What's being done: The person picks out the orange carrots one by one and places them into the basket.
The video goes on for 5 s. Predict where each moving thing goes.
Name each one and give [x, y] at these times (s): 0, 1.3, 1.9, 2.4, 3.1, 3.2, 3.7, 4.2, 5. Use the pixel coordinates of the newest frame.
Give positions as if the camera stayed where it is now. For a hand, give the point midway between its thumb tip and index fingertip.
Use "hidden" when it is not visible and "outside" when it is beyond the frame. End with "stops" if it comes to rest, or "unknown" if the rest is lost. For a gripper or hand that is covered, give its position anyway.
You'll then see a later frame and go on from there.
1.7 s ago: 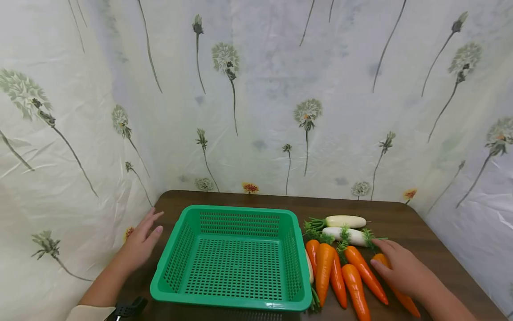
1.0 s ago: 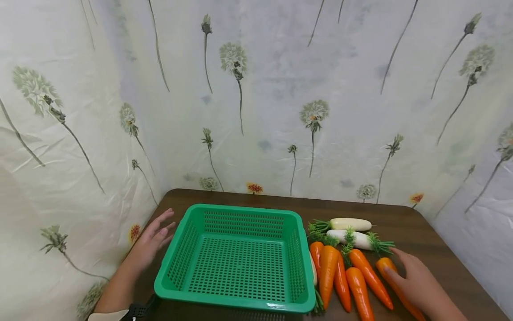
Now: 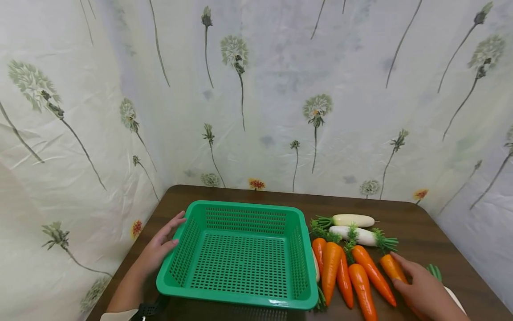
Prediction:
light orange carrot: [402, 285] [395, 284] [391, 280] [376, 274] [360, 272] [357, 272] [353, 271] [344, 269] [328, 260]
right hand: [394, 261] [391, 261] [389, 255] [376, 250] [361, 250] [358, 250] [356, 247] [351, 246] [337, 236]

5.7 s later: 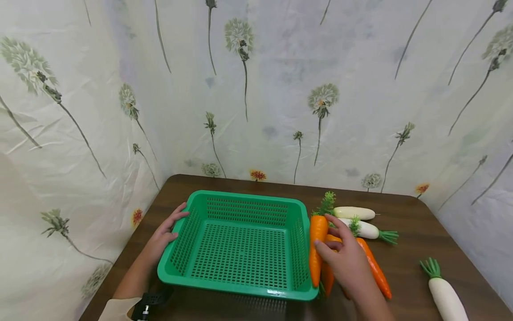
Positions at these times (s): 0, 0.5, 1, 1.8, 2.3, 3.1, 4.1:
light orange carrot: [317, 248] [307, 240] [288, 235] [264, 223] [250, 218] [231, 218] [218, 228]
right hand: [325, 223] [316, 216] [296, 211] [271, 201] [257, 198] [238, 200] [226, 212]

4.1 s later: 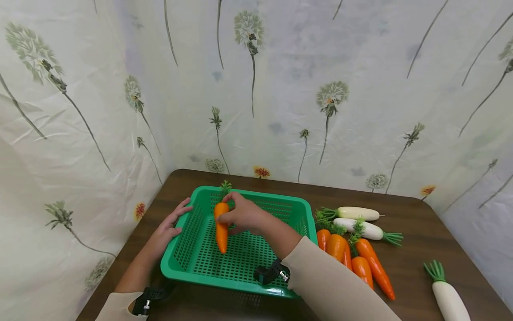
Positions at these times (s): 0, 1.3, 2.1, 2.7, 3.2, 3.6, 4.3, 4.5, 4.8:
light orange carrot: [222, 226] [212, 237] [203, 243] stops
right hand: [231, 209] [221, 220] [220, 224] [221, 223] [227, 217] [237, 212] [257, 212] [265, 215] [279, 220]

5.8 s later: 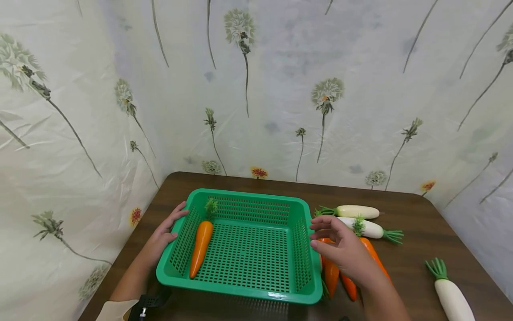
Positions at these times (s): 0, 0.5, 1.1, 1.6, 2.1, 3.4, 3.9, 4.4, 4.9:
right hand: [319, 229] [335, 233] [354, 238] [366, 243] [375, 246] stops

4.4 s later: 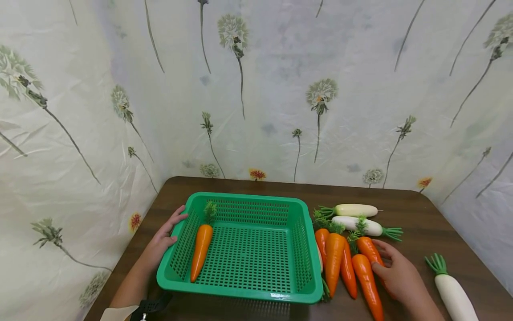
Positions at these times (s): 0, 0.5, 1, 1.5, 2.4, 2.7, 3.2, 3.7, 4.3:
deep orange carrot: [376, 265] [376, 262] [375, 258] [369, 252] [343, 239] [333, 238] [321, 232] [309, 233] [295, 229]
right hand: [376, 247] [378, 244] [379, 238] [374, 233] [348, 220] [340, 217] [330, 211] [318, 213] [306, 208]

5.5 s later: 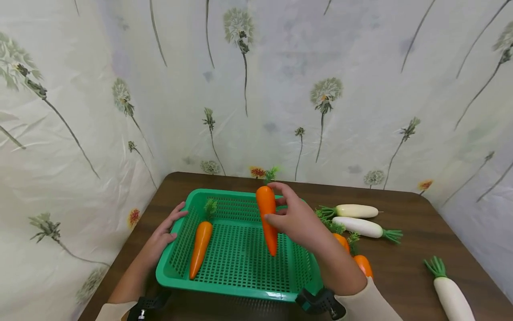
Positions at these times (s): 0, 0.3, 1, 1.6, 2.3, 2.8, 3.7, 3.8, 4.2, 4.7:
deep orange carrot: [268, 218] [258, 219] [244, 216] [233, 222] [226, 233] [226, 237] [224, 242] [224, 242] [223, 243] [214, 252]
right hand: [275, 199] [265, 200] [251, 197] [239, 203] [233, 216] [233, 219] [231, 223] stops

